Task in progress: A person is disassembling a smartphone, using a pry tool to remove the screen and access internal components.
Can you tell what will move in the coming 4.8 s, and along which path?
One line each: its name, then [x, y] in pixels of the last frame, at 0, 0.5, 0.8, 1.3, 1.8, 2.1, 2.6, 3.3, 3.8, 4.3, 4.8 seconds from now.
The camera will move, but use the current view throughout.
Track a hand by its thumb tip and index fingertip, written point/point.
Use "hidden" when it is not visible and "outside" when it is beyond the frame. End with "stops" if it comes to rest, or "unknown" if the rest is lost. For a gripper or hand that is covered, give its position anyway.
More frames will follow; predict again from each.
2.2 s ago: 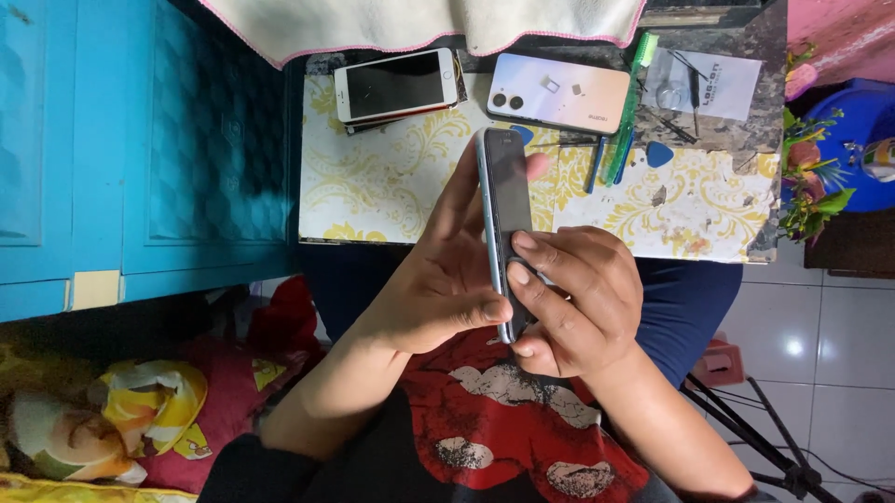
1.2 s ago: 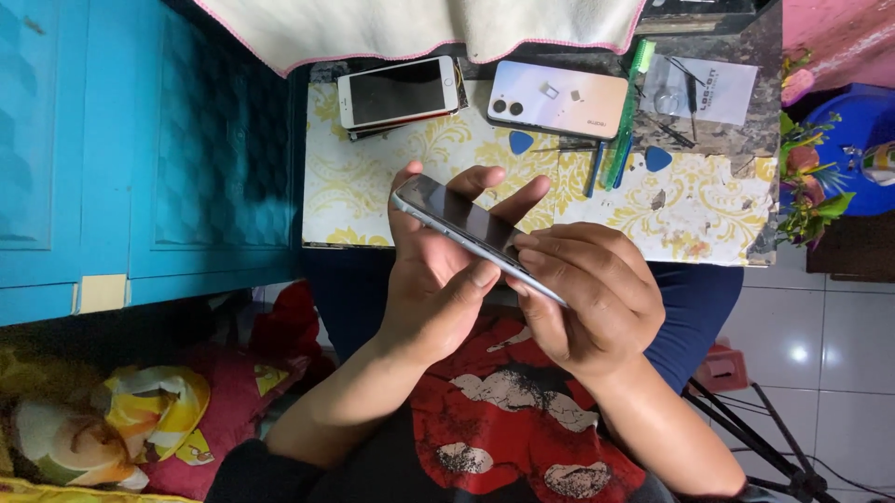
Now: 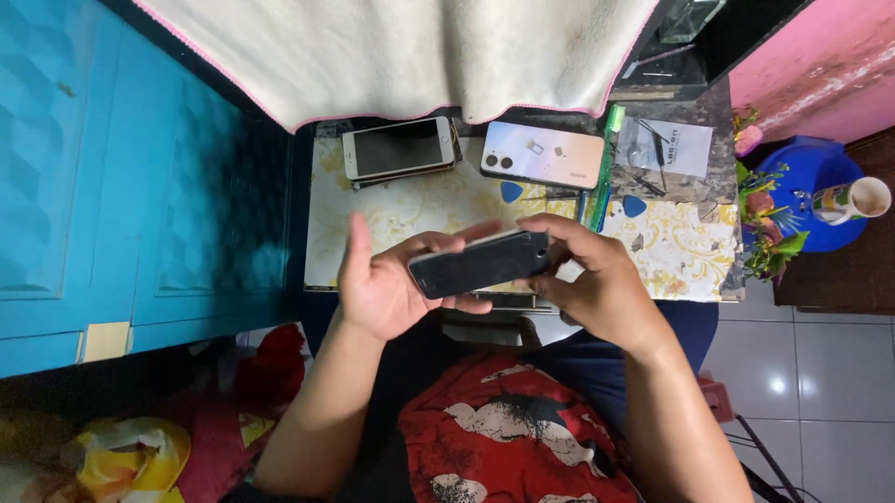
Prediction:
black-screen silver smartphone: [478, 264] [461, 261] [433, 269] [434, 287] [450, 287] [455, 316] [452, 318] [447, 327] [454, 324] [450, 324] [459, 297]
blue triangular pry pick: [510, 191] [510, 191] [510, 191] [519, 212] [530, 237] [498, 263] hidden hidden [453, 305] [431, 320] [457, 279]
left hand: [346, 217]/[468, 236] [454, 244]/[488, 207] [412, 238]/[446, 206] [409, 268]/[457, 228] [430, 294]/[474, 244] [456, 292]/[497, 249] [456, 277]/[495, 254] [463, 263]/[487, 294] [469, 255]/[482, 288] [463, 239]/[497, 263] [464, 237]/[504, 246]
right hand: [533, 280]/[525, 219] [581, 208]/[590, 158] [527, 202]/[538, 195] [510, 186]/[517, 191] [525, 244]/[520, 230] [516, 254]/[518, 238] [510, 257]/[494, 263] [478, 300]/[457, 295] [466, 304]/[453, 297] [433, 314]/[433, 314] [457, 282]/[453, 277]

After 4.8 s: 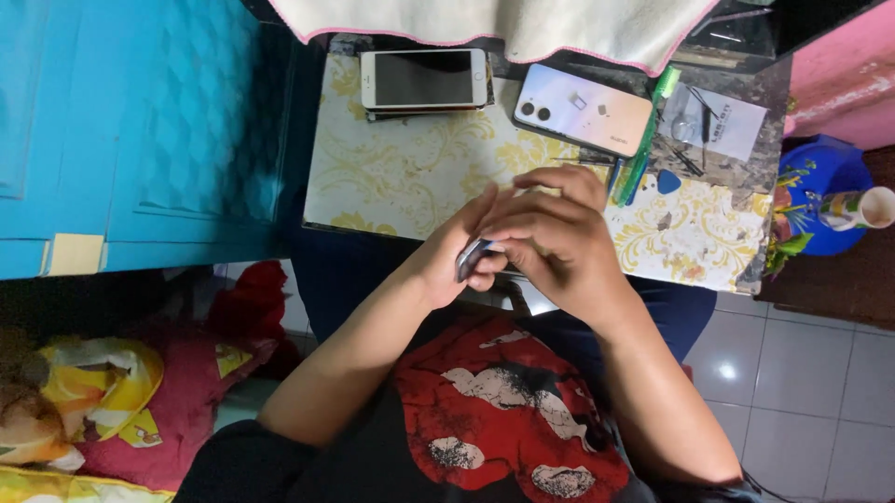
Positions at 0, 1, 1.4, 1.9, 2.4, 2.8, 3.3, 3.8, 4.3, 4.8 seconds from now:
black-screen silver smartphone: [475, 256] [453, 181] [482, 203] [484, 208] [511, 195] [500, 163] [457, 176] [462, 178] [458, 171] [450, 175]
blue triangular pry pick: [484, 237] [527, 176] [536, 175] [536, 175] [536, 175] [536, 175] [536, 175] [530, 179] [529, 190] [509, 212]
left hand: [493, 192]/[529, 207] [478, 206]/[434, 123] [509, 225]/[478, 174] [509, 218]/[481, 173] [503, 249]/[543, 262] [434, 166]/[491, 141] [371, 161]/[492, 151] [474, 172]/[464, 157] [476, 173]/[452, 148] [459, 168]/[446, 157]
right hand: [488, 239]/[484, 234] [548, 189]/[533, 172] [488, 234]/[497, 184] [500, 220]/[489, 196] [508, 202]/[501, 182] [474, 207]/[526, 139] [557, 178]/[567, 157] [525, 192]/[537, 170] [526, 208]/[531, 190] [509, 220]/[514, 213]

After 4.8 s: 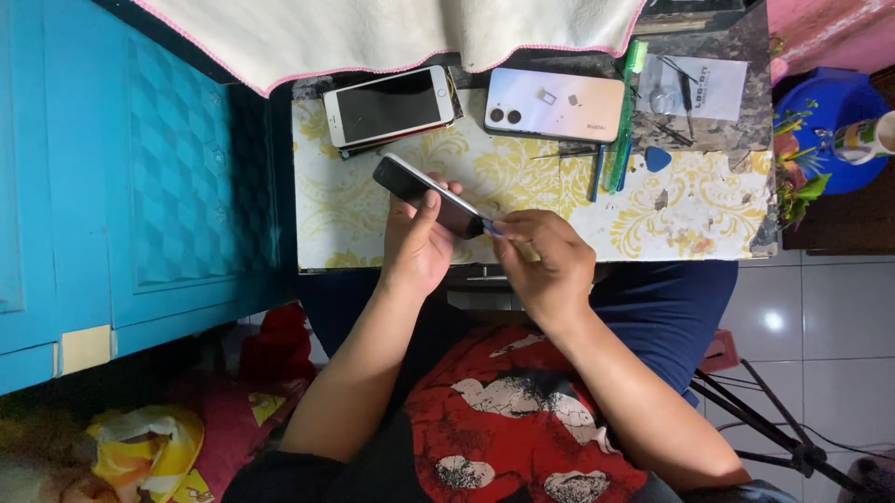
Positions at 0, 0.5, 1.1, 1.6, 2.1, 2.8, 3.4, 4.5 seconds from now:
blue triangular pry pick: [491, 228] [487, 221] [490, 206] [480, 199] [478, 194] [473, 197] [471, 185] hidden
left hand: [437, 189]/[423, 180] [431, 196]/[431, 192] [434, 190]/[429, 186] [437, 191]/[429, 189] [436, 188]/[432, 185] [436, 187]/[429, 174] [445, 187]/[432, 164] [492, 211]/[417, 170]
right hand: [495, 233]/[498, 227] [490, 221]/[491, 218] [483, 212]/[488, 209] [472, 206]/[480, 203] [471, 200]/[477, 199] [465, 198]/[473, 195] [476, 179]/[478, 181] [467, 182]/[476, 185]

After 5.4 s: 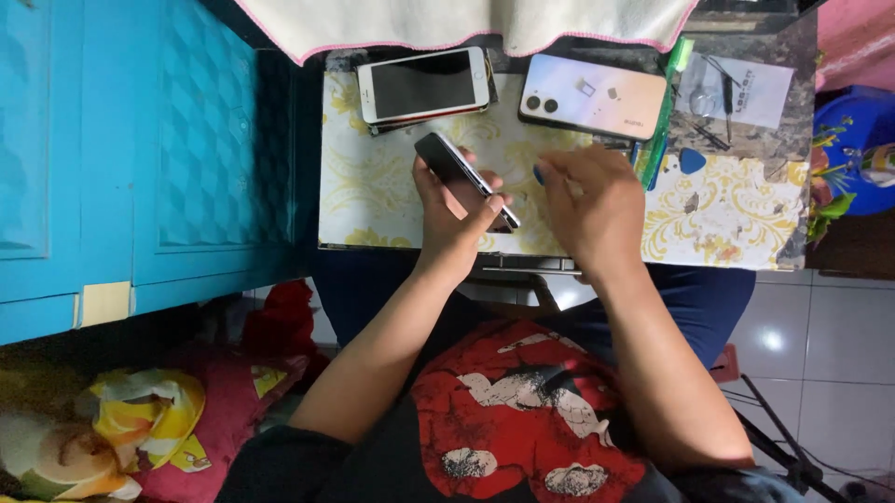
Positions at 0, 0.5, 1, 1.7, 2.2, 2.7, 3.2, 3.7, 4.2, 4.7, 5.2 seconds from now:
black-screen silver smartphone: [467, 183] [490, 163] [494, 175] [519, 247] [548, 248] [581, 298] [589, 302] [585, 305] [568, 309] [580, 300] [562, 280]
blue triangular pry pick: [540, 173] [564, 162] stops
left hand: [504, 197]/[442, 145] [469, 162]/[443, 132] [453, 163]/[438, 109] [474, 195]/[476, 181] [497, 224]/[504, 206] [536, 300]/[525, 230] [551, 305]/[537, 243] [551, 310]/[536, 247] [520, 293]/[509, 255] [534, 334]/[505, 283] [513, 270]/[499, 236]
right hand: [541, 161]/[542, 158] [500, 221]/[531, 156] [504, 235]/[531, 165] [612, 237]/[604, 216] [624, 197]/[640, 155] [618, 263]/[673, 200] [625, 268]/[690, 213] [640, 270]/[692, 229] [610, 287]/[660, 251] [644, 325]/[673, 261] [601, 292]/[644, 232]

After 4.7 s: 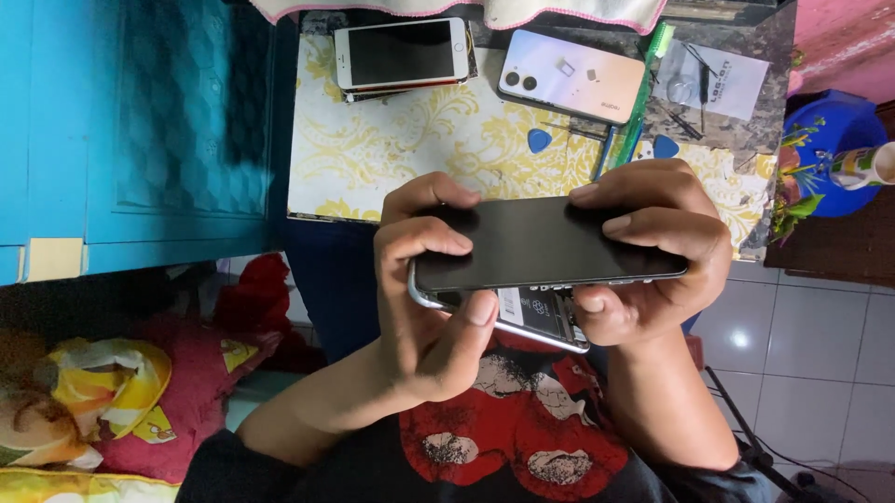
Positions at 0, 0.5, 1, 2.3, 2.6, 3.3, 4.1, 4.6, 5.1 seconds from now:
black-screen silver smartphone: [531, 265] [517, 246] [478, 287] [487, 288] [483, 277] [484, 279] [488, 275] [488, 273] [488, 281]
left hand: [480, 294]/[457, 244] [467, 233]/[458, 200] [371, 203]/[451, 144] [350, 220]/[472, 197] [370, 199]/[483, 168] [409, 177]/[499, 181] [406, 173]/[507, 151] [454, 194]/[477, 179] [460, 224]/[458, 193]
right hand: [592, 292]/[627, 233] [554, 261]/[602, 204] [563, 338]/[538, 312] [603, 378]/[620, 292] [615, 287]/[627, 246] [618, 259]/[629, 229] [623, 294]/[631, 237] [603, 235]/[628, 199] [569, 234]/[570, 264]

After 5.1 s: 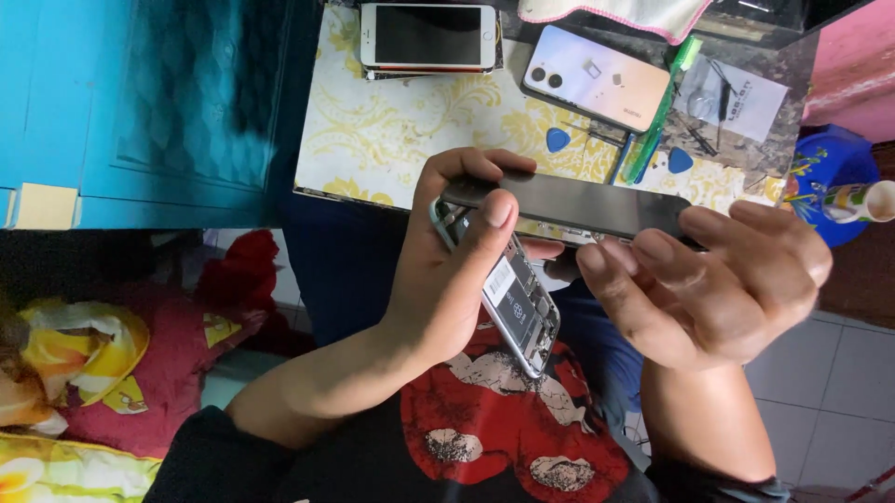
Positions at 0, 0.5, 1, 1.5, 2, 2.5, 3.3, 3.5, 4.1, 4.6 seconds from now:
black-screen silver smartphone: [515, 272] [509, 268] [516, 274] [517, 281] [523, 289] [530, 311] [542, 288] [545, 267] [535, 226] [531, 221]
left hand: [499, 210]/[495, 180] [509, 211]/[493, 176] [516, 201]/[506, 181] [519, 209]/[507, 187] [516, 184]/[537, 195] [521, 195]/[603, 217] [511, 222]/[515, 193] [500, 246]/[488, 195] [489, 262]/[458, 205] [484, 249]/[455, 197]
right hand: [598, 233]/[598, 262] [606, 237]/[594, 233] [591, 237]/[587, 232] [582, 238]/[609, 226] [623, 231]/[664, 198] [643, 207]/[729, 162] [615, 248]/[686, 180] [598, 266]/[706, 165] [610, 267]/[596, 250] [588, 253]/[575, 238]

